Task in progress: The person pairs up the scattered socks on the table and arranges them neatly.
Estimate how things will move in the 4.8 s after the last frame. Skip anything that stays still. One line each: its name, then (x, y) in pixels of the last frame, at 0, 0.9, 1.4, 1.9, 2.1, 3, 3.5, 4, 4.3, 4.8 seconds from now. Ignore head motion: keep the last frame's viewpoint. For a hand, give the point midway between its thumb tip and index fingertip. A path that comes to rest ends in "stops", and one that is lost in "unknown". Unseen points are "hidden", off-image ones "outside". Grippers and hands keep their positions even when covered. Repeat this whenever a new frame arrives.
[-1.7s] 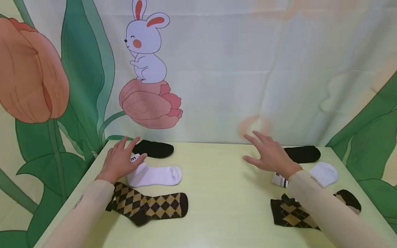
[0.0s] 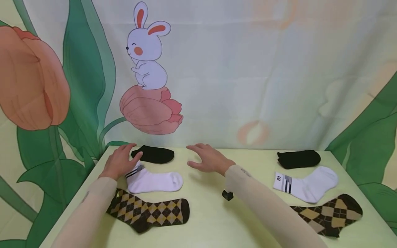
black ankle sock: (154, 154) (154, 154) (154, 154) (154, 153) (154, 153) (155, 153) (155, 152) (156, 150) (158, 149) (164, 149)
right hand: (185, 152) (172, 154) (168, 156) (168, 158) (168, 158) (170, 158) (171, 156) (172, 154) (175, 153) (180, 152)

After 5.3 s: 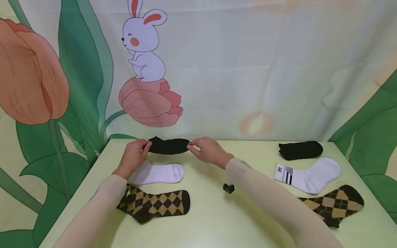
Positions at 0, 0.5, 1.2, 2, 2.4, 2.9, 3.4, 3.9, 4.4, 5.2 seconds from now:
black ankle sock: (169, 146) (176, 149) (183, 153) (194, 159) (197, 162) (200, 164) (203, 166) (208, 170) (215, 174) (224, 186)
left hand: (153, 142) (159, 145) (164, 150) (173, 157) (177, 159) (179, 161) (181, 164) (185, 168) (191, 173) (198, 183)
right hand: (185, 145) (192, 146) (199, 149) (210, 154) (214, 156) (216, 159) (219, 161) (223, 164) (231, 168) (240, 178)

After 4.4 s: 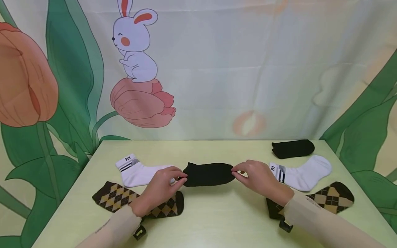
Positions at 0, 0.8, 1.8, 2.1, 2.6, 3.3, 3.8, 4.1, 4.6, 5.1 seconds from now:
black ankle sock: (208, 174) (218, 186) (225, 199) (224, 200) (224, 200) (224, 201) (224, 201) (224, 201) (228, 202) (228, 202)
left hand: (184, 173) (192, 183) (198, 196) (197, 197) (199, 194) (198, 195) (198, 195) (199, 194) (205, 187) (214, 176)
right hand: (225, 168) (234, 178) (240, 190) (239, 192) (238, 191) (238, 190) (238, 190) (237, 190) (240, 185) (249, 177)

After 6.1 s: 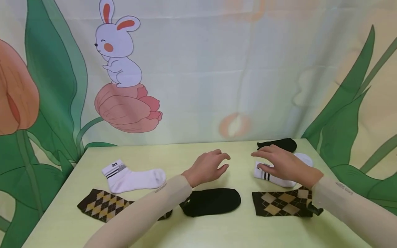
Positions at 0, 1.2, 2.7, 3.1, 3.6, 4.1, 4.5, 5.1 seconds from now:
left hand: (221, 159) (238, 149) (250, 148) (253, 149) (253, 151) stops
right hand: (245, 157) (258, 143) (268, 139) (271, 140) (274, 142) (274, 144) (275, 146) unknown

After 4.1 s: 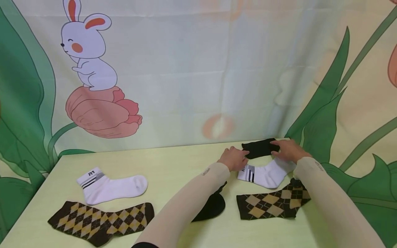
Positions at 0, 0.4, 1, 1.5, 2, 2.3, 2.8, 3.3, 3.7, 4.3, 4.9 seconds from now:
black ankle sock: (260, 148) (260, 148) (260, 148) (260, 148) (260, 147) (260, 145) (260, 144) (260, 145) (260, 145) (256, 147) (252, 147)
left hand: (238, 152) (237, 152) (236, 154) (236, 153) (235, 151) (234, 150) (233, 148) (233, 149) (232, 150) (228, 152) (223, 152)

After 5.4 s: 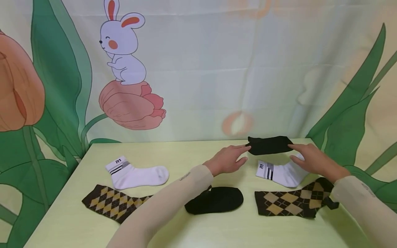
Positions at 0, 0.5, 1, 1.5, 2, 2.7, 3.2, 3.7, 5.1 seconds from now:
black ankle sock: (269, 145) (265, 147) (258, 150) (252, 153) (246, 157) (237, 164) (230, 168) (224, 173) (215, 192)
left hand: (239, 149) (234, 151) (227, 154) (220, 158) (214, 162) (205, 171) (199, 175) (194, 179) (186, 193)
right hand: (274, 148) (273, 151) (268, 154) (264, 157) (260, 160) (253, 167) (247, 170) (242, 174) (234, 189)

